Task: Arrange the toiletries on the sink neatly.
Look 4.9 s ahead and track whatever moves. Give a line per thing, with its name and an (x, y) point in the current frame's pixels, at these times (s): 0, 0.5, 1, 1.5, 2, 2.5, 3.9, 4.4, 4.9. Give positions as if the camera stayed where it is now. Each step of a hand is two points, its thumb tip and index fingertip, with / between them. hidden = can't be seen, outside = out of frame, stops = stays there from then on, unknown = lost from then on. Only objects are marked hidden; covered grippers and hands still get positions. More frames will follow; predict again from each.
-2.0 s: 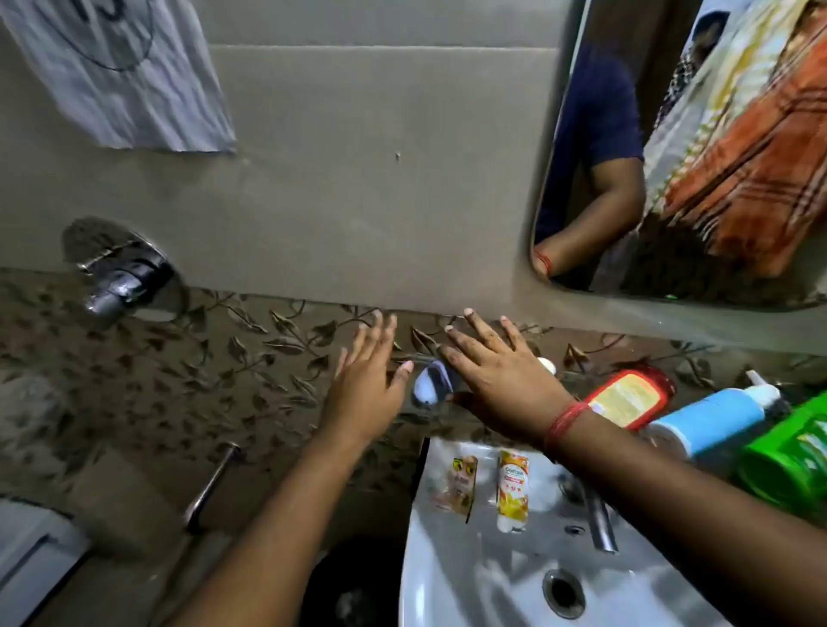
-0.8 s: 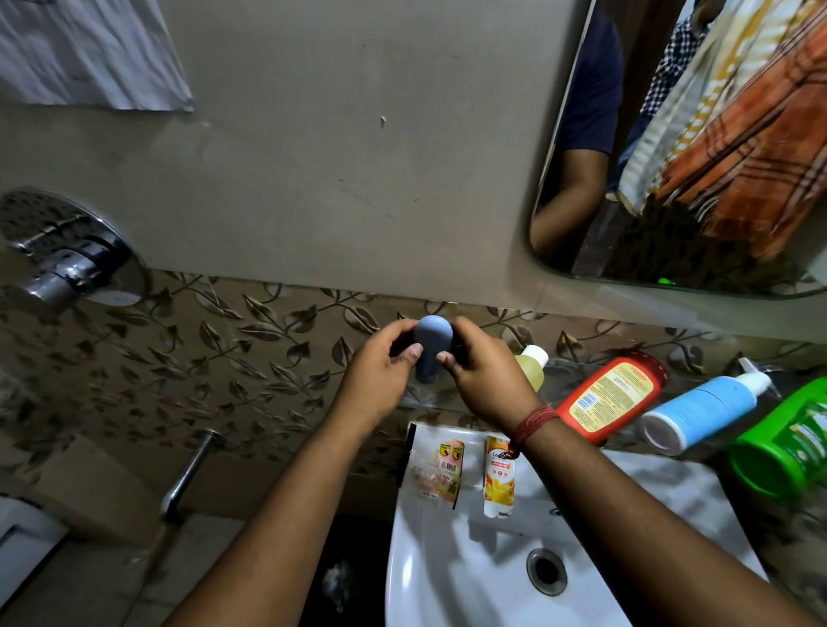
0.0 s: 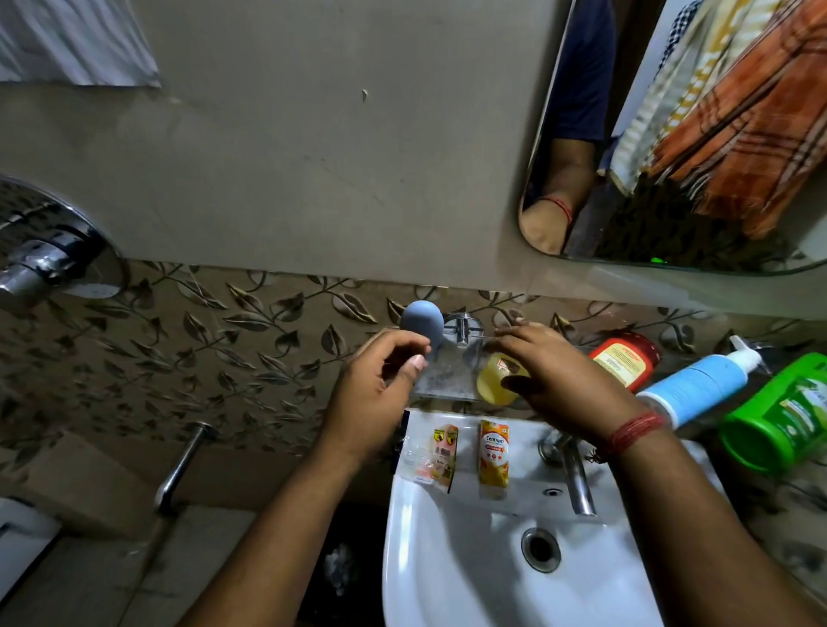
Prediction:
small yellow squeeze bottle: (500, 378) (498, 380) (521, 334) (517, 337) stops
red shampoo bottle: (620, 366) (620, 366) (620, 366) (620, 366) (620, 366) (620, 366) (616, 334) (621, 323) (630, 320)
left hand: (416, 358)/(427, 345) (485, 392)/(502, 354) (478, 368)/(489, 321) (501, 387)/(491, 315) (499, 391)/(488, 321) (503, 387)/(487, 317) (582, 403)/(586, 314) (594, 379)/(589, 303) (597, 384)/(590, 307)
right hand: (504, 379)/(479, 339) (512, 391)/(484, 334) (532, 325)/(522, 310) (522, 344)/(519, 313) (519, 345)/(516, 315) (513, 353)/(518, 320) (606, 403)/(629, 360) (627, 362)/(628, 307) (629, 358)/(646, 302)

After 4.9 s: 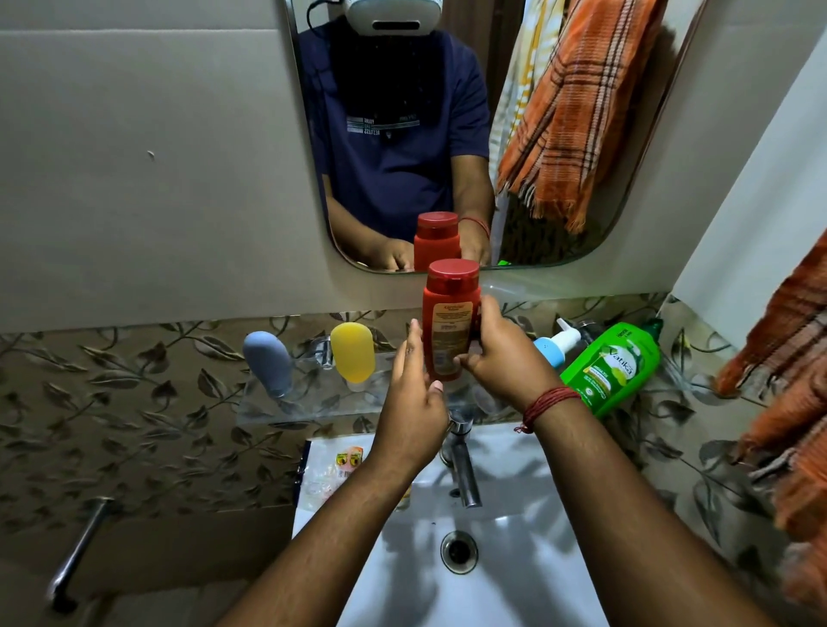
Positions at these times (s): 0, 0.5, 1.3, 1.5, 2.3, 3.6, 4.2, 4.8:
light blue pump bottle: (550, 350) (524, 370) (535, 346) (534, 326) (535, 327) (542, 319) stops
large green pump bottle: (610, 367) (610, 367) (610, 367) (610, 367) (610, 367) (654, 319) (645, 305) (641, 301)
left hand: (433, 382)/(413, 314) (486, 394)/(487, 359) (502, 420)/(504, 369) (524, 389)/(512, 324) (541, 378)/(519, 317) (638, 417)/(611, 334) (671, 387)/(622, 307) (632, 393)/(612, 321)
right hand: (459, 353)/(464, 302) (516, 407)/(514, 398) (516, 371)/(527, 356) (517, 360)/(543, 311) (530, 355)/(547, 318) (614, 382)/(636, 344) (621, 360)/(641, 323) (613, 360)/(634, 321)

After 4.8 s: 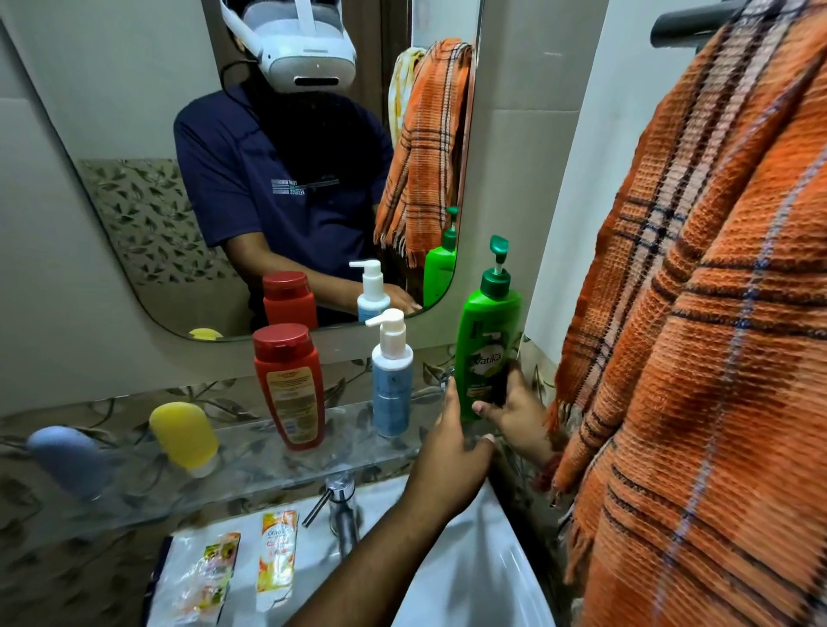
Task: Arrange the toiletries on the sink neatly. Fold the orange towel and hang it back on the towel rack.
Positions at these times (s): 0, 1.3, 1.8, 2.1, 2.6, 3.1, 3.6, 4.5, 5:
large green pump bottle: (486, 346) (486, 324) stops
orange plaid towel: (704, 336) (704, 336) (783, 364) (727, 410) (739, 460) (631, 432) (423, 562) outside outside
left hand: (487, 439)/(463, 368) (384, 359)/(484, 327) outside outside/(811, 208) outside outside (60, 487)/(167, 367) unknown
right hand: (474, 405)/(492, 364) (423, 343)/(436, 264) outside (787, 297)/(757, 262) (610, 615)/(626, 603) unknown

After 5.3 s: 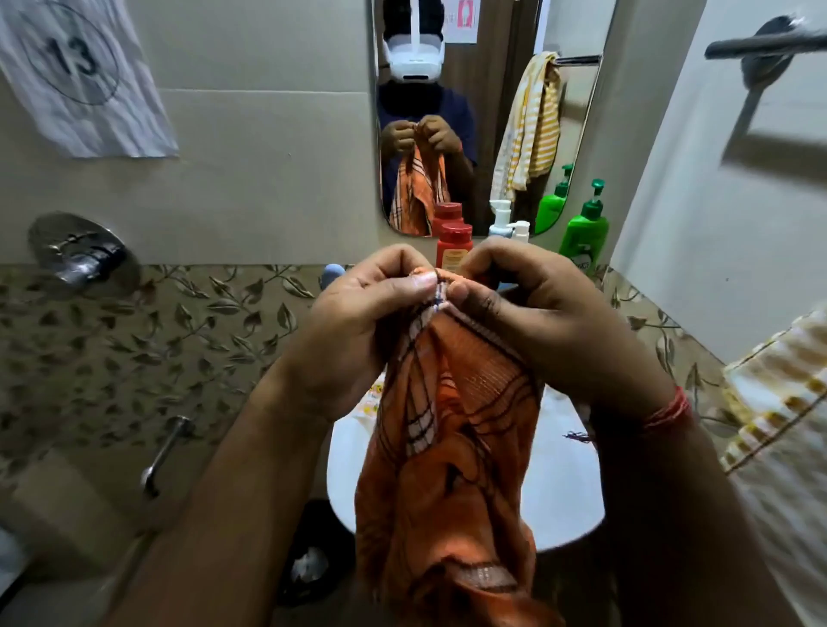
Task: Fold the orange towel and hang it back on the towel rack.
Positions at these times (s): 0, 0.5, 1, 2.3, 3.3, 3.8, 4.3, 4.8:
orange plaid towel: (450, 465) (426, 466) (449, 470) (429, 437) (387, 442) (389, 433) (406, 425) (383, 415)
left hand: (432, 280)/(430, 294) (411, 289)/(410, 279) (455, 308)/(446, 309) (438, 322)/(432, 346) (425, 291)/(430, 303) (411, 275)/(415, 287) (411, 309)/(412, 321) (387, 260)/(386, 287)
right hand: (449, 287)/(454, 299) (421, 293)/(430, 303) (448, 300)/(452, 313) (463, 278)/(469, 298) (428, 304)/(430, 323) (459, 272)/(454, 289) (433, 275)/(439, 308) (435, 273)/(436, 302)

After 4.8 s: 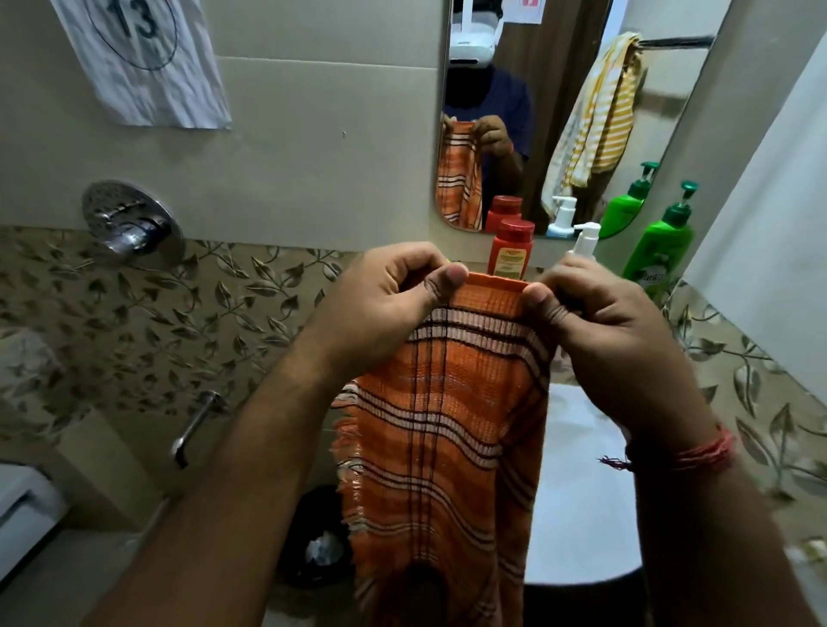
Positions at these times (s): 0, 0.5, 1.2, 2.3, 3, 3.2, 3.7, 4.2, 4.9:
orange plaid towel: (446, 446) (441, 452) (459, 479) (452, 469) (473, 491) (484, 488) (497, 472) (492, 469) (486, 482)
left hand: (465, 263)/(457, 293) (415, 227)/(421, 259) (496, 319)/(497, 335) (473, 268)/(473, 305) (524, 319)/(526, 312) (517, 314)/(500, 341) (432, 249)/(428, 241) (465, 269)/(456, 302) (521, 310)/(520, 304)
right hand: (521, 284)/(515, 316) (530, 322)/(525, 352) (501, 298)/(514, 333) (502, 299)/(511, 340) (503, 302)/(501, 336) (512, 308)/(515, 347) (563, 305)/(572, 347) (529, 302)/(534, 344) (506, 282)/(507, 318)

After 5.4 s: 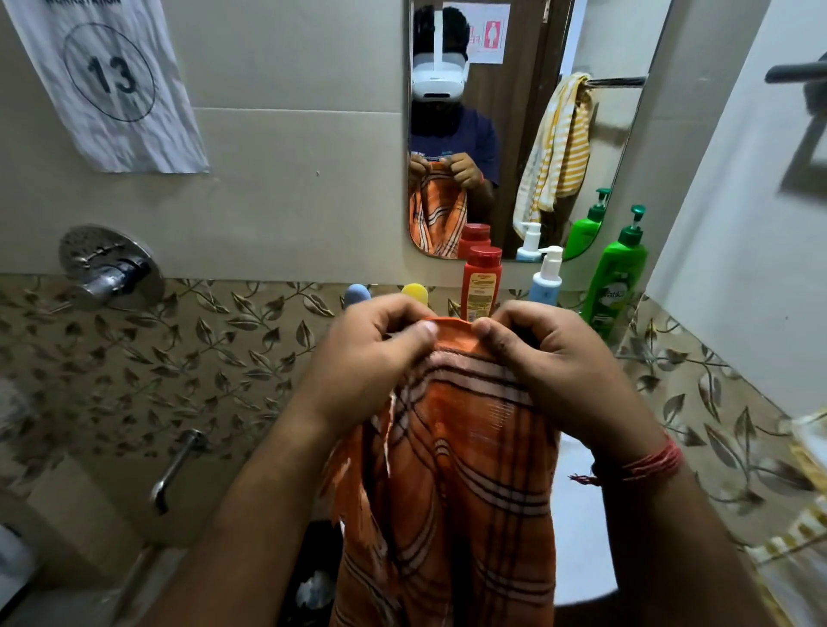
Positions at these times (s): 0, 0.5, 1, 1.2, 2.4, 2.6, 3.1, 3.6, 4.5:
orange plaid towel: (452, 485) (442, 505) (452, 464) (468, 461) (400, 482) (404, 497) (409, 500) (415, 495) (429, 481)
left hand: (435, 325)/(443, 334) (472, 363)/(471, 331) (378, 289)/(383, 318) (372, 291)/(380, 304) (435, 316)/(427, 336) (440, 297)/(445, 319) (458, 309)/(465, 308) (461, 350)/(457, 323) (421, 334)/(425, 326)
right hand: (475, 322)/(489, 355) (454, 349)/(466, 365) (496, 354)/(510, 373) (525, 331)/(527, 351) (487, 368)/(458, 356) (454, 367)/(444, 367) (417, 369)/(434, 348) (431, 369)/(422, 375) (445, 361)/(457, 369)

